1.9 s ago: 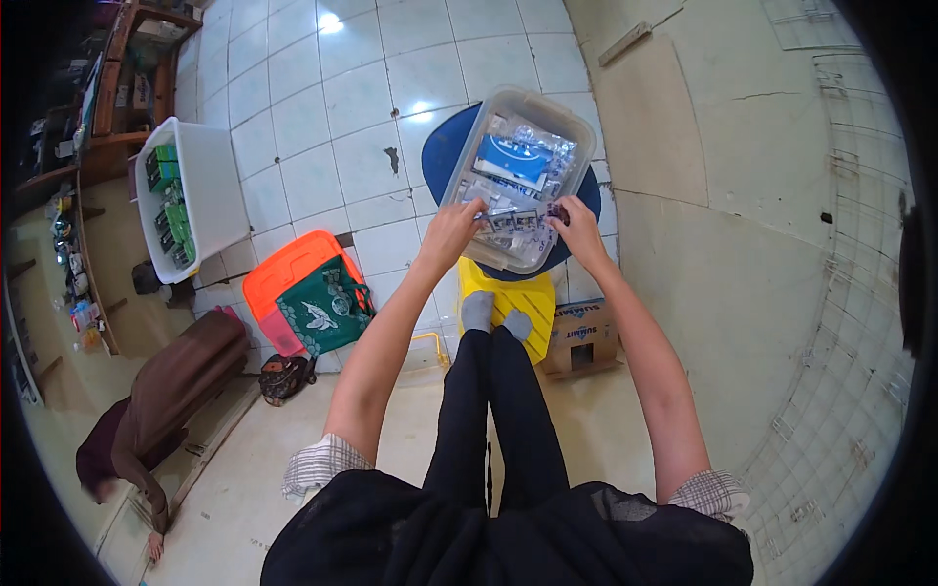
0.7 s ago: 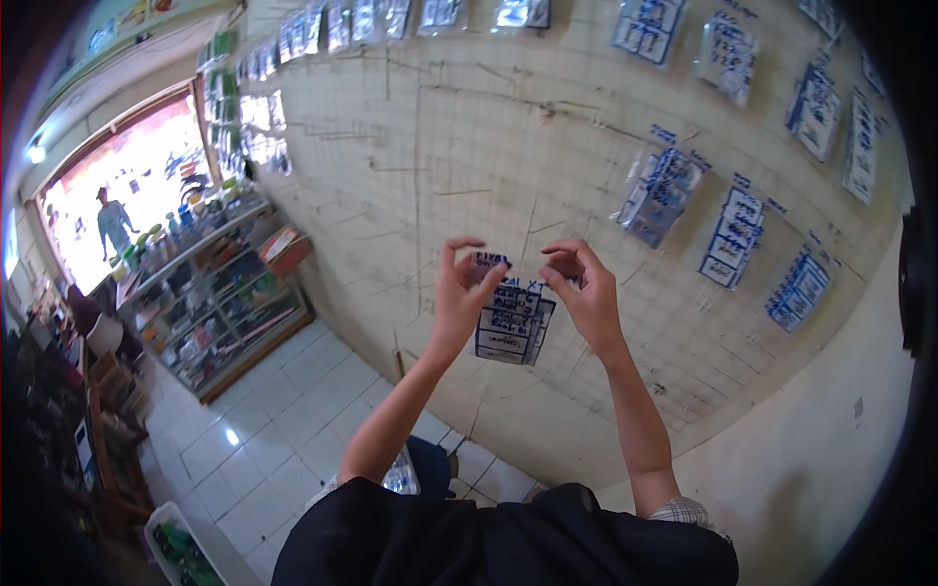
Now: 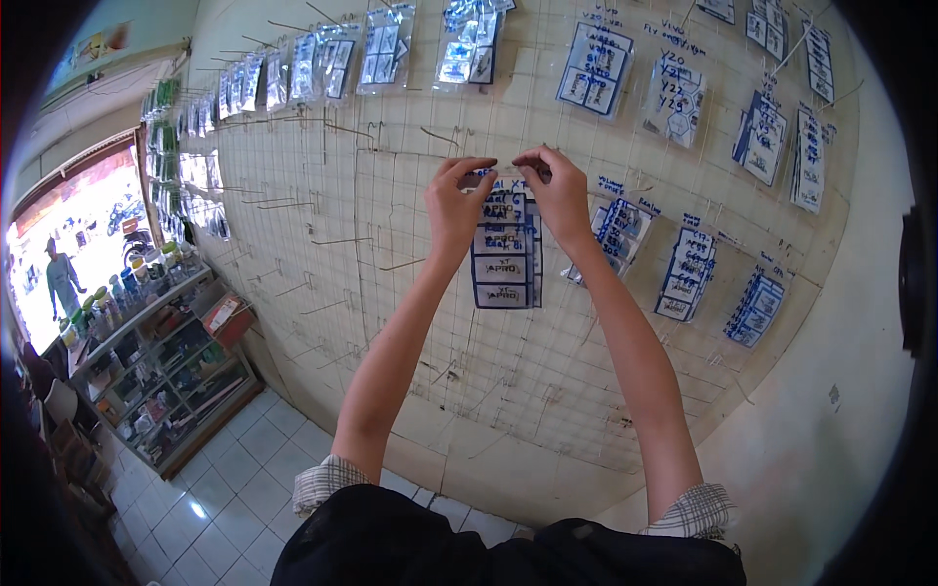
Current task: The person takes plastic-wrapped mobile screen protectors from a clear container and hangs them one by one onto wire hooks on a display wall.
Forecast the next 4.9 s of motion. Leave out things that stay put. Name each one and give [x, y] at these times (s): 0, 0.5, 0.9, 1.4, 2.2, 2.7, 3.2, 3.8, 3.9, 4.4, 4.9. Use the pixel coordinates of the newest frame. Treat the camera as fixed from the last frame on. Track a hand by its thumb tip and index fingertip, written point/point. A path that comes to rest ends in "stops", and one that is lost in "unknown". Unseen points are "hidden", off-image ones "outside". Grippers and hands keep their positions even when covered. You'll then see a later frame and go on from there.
blue-bordered white protector packet: [506, 246] [519, 243] [540, 225] stops
clear Vivo Y30 packet with dark insert: hidden hidden hidden hidden [364, 548] [371, 552] [375, 550] [370, 537] [368, 525] [383, 423] [425, 289]
left hand: [495, 174]/[493, 161] [509, 175]/[508, 160] [536, 211]/[536, 178] [497, 276]/[496, 246] outside [373, 564]/[368, 556] [375, 561]/[369, 553] [378, 559]/[368, 555] [381, 543]/[365, 535] [367, 413]/[362, 412] [400, 261]/[387, 226]
right hand: [526, 167]/[523, 161] [537, 166]/[530, 161] [564, 186]/[553, 170] [550, 246]/[548, 211] [449, 552]/[452, 553] [398, 550]/[387, 542] [395, 546]/[386, 540] [383, 522]/[380, 519] [380, 511]/[378, 507] [391, 391]/[385, 366] [430, 224]/[435, 215]

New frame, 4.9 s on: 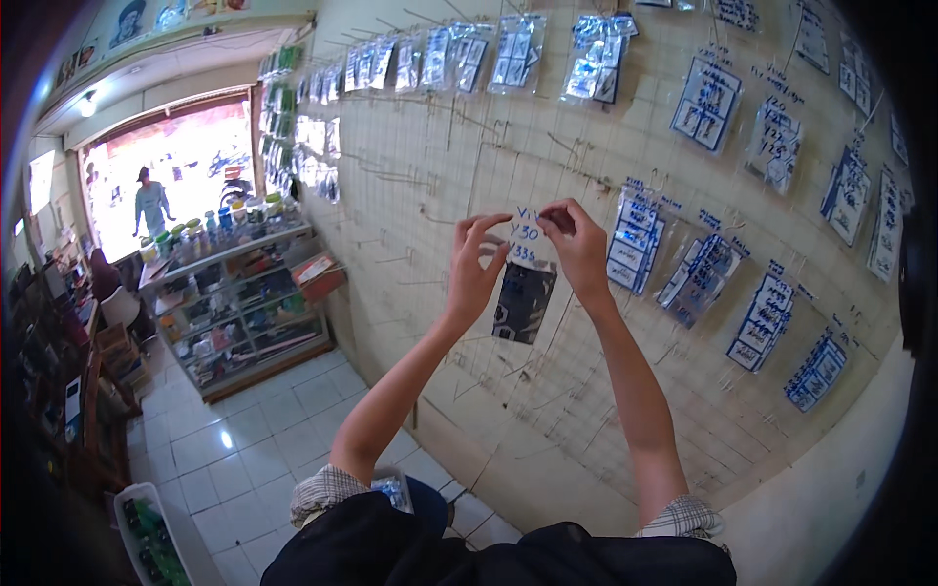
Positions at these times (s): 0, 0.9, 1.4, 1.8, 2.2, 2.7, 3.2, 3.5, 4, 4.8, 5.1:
clear Vivo Y30 packet with dark insert: [525, 278] [558, 203] [576, 214] [571, 212] [573, 197] stops
Vivo Y51 packet with blue arc: [378, 514] [378, 514] [378, 514] [378, 514] [378, 514] [378, 514] [378, 514] [381, 515] [383, 517] [378, 417] [412, 330]
left hand: [507, 248]/[502, 213] [538, 170]/[537, 134] [568, 201]/[570, 163] [567, 215]/[565, 175] [472, 302]/[468, 272] [372, 508]/[366, 499] [385, 541]/[376, 532] [377, 526]/[370, 512] [380, 530]/[377, 523] [377, 438]/[362, 425] [410, 327]/[398, 297]
right hand: [541, 220]/[547, 213] [564, 140]/[565, 134] [591, 172]/[582, 155] [587, 189]/[585, 159] [499, 303]/[497, 274] [424, 488]/[420, 489] [416, 525]/[411, 517] [403, 521]/[392, 507] [407, 517]/[402, 512] [404, 393]/[404, 390] [430, 290]/[434, 280]

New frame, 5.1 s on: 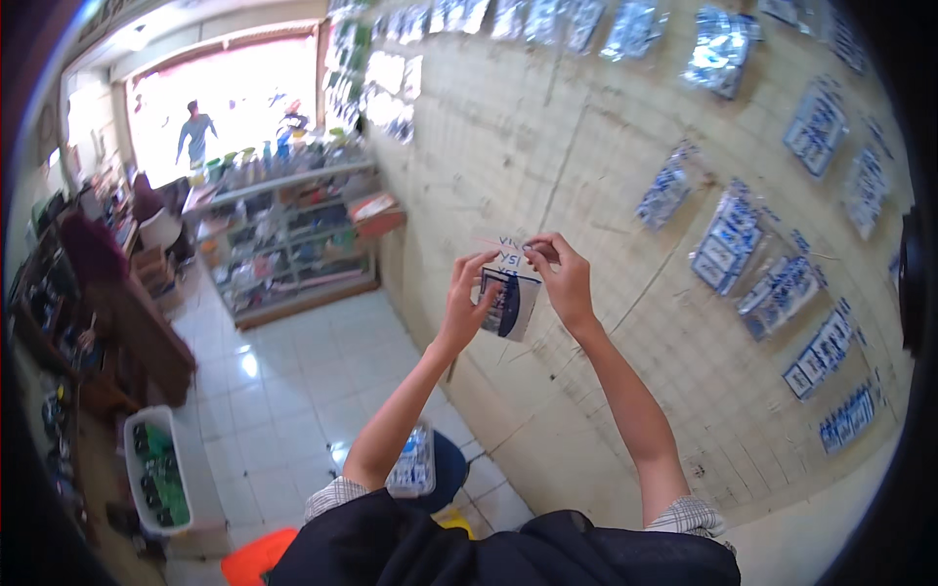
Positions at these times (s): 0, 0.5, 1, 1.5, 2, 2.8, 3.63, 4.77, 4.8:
Vivo Y51 packet with blue arc: [507, 290] [568, 163] [563, 124] [567, 129] [588, 140] [583, 137] hidden hidden hidden
left hand: [498, 286]/[492, 251] [547, 146]/[563, 106] [543, 108]/[558, 68] [552, 111]/[565, 75] [580, 149]/[590, 120] [417, 267]/[418, 258] outside outside outside/[353, 584]
right hand: [531, 250]/[536, 240] [594, 110]/[587, 104] [586, 78]/[575, 67] [589, 85]/[579, 72] [604, 128]/[602, 106] [458, 285]/[450, 275] [475, 510]/[474, 510] [342, 494]/[339, 493] [344, 498]/[340, 496]

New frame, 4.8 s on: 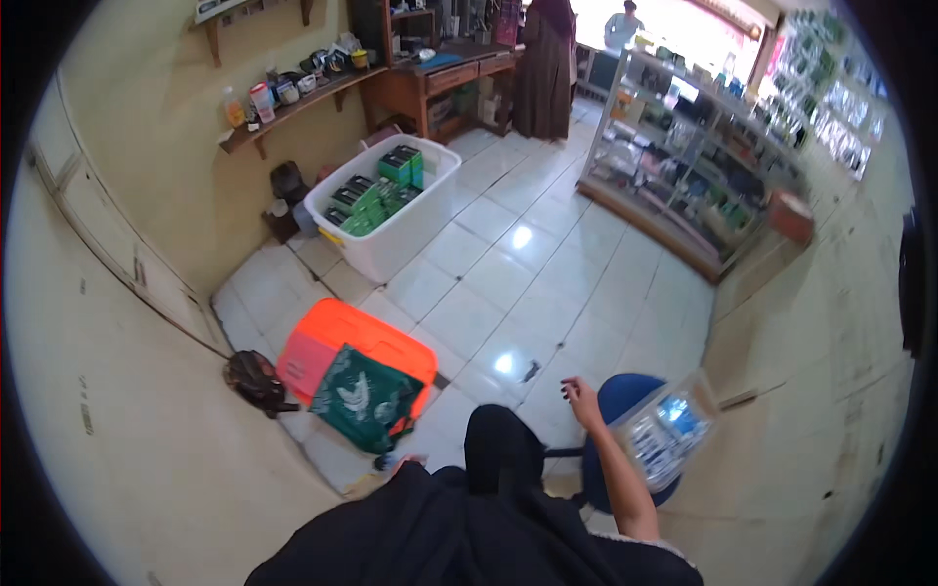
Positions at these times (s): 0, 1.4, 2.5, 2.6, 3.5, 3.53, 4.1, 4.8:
yellow plastic step stool: [555, 530] [555, 530] [544, 558] [547, 566] [569, 547] [568, 541] [547, 430] [584, 253]
left hand: [420, 469]/[420, 464] [524, 400]/[527, 402] [564, 518]/[558, 506] [566, 522]/[562, 510] [583, 488]/[576, 479] [582, 481]/[574, 473] [535, 373]/[527, 375] [555, 225]/[547, 240]
right hand: [565, 399]/[561, 394] [447, 512]/[448, 513] [500, 580]/[495, 571] outside/[496, 578] outside outside [565, 497]/[573, 505] [629, 299]/[636, 315]

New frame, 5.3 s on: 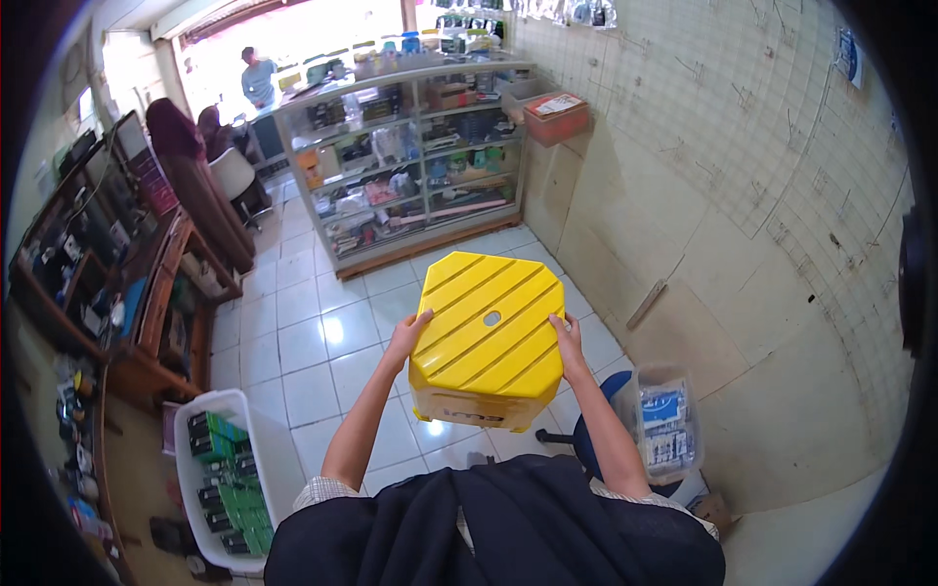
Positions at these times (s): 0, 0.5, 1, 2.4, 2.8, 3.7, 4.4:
yellow plastic step stool: [491, 319] [545, 294] [542, 340] stops
left hand: [432, 313]/[431, 321] [511, 255]/[505, 262] [528, 293]/[524, 284] [426, 337]/[423, 334] [490, 309]/[489, 310] [612, 178]/[618, 182] [640, 228]/[644, 241]
right hand: [553, 315]/[561, 311] [596, 293]/[602, 303] [583, 338]/[582, 353] [514, 426]/[513, 437] [560, 363]/[562, 371] [643, 256]/[645, 261] [575, 335]/[573, 341]

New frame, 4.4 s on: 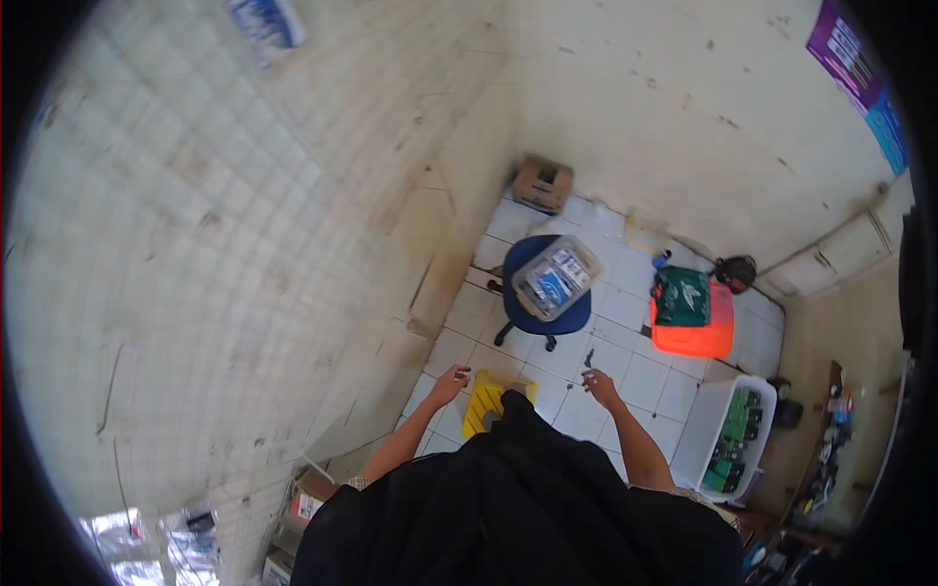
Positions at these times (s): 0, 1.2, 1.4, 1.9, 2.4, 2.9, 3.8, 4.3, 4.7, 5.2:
blue-bordered Vivo V11 packet: hidden [558, 263] [526, 276] [459, 223] [291, 213] [223, 13] [182, 69] [174, 62] hidden hidden
left hand: [469, 380]/[468, 370] [559, 274]/[556, 262] [532, 281]/[524, 262] [440, 233]/[409, 188] [269, 222]/[205, 173] outside [187, 49]/[146, 36] [441, 212]/[444, 197] [522, 308]/[525, 303] [568, 280]/[566, 271]
right hand: [584, 375]/[582, 374] [560, 285]/[563, 280] [532, 302]/[535, 292] [498, 225]/[503, 190] [274, 130]/[259, 100] outside [188, 27]/[164, 7] [521, 138]/[508, 126] [595, 278]/[591, 270] [573, 284]/[578, 276]

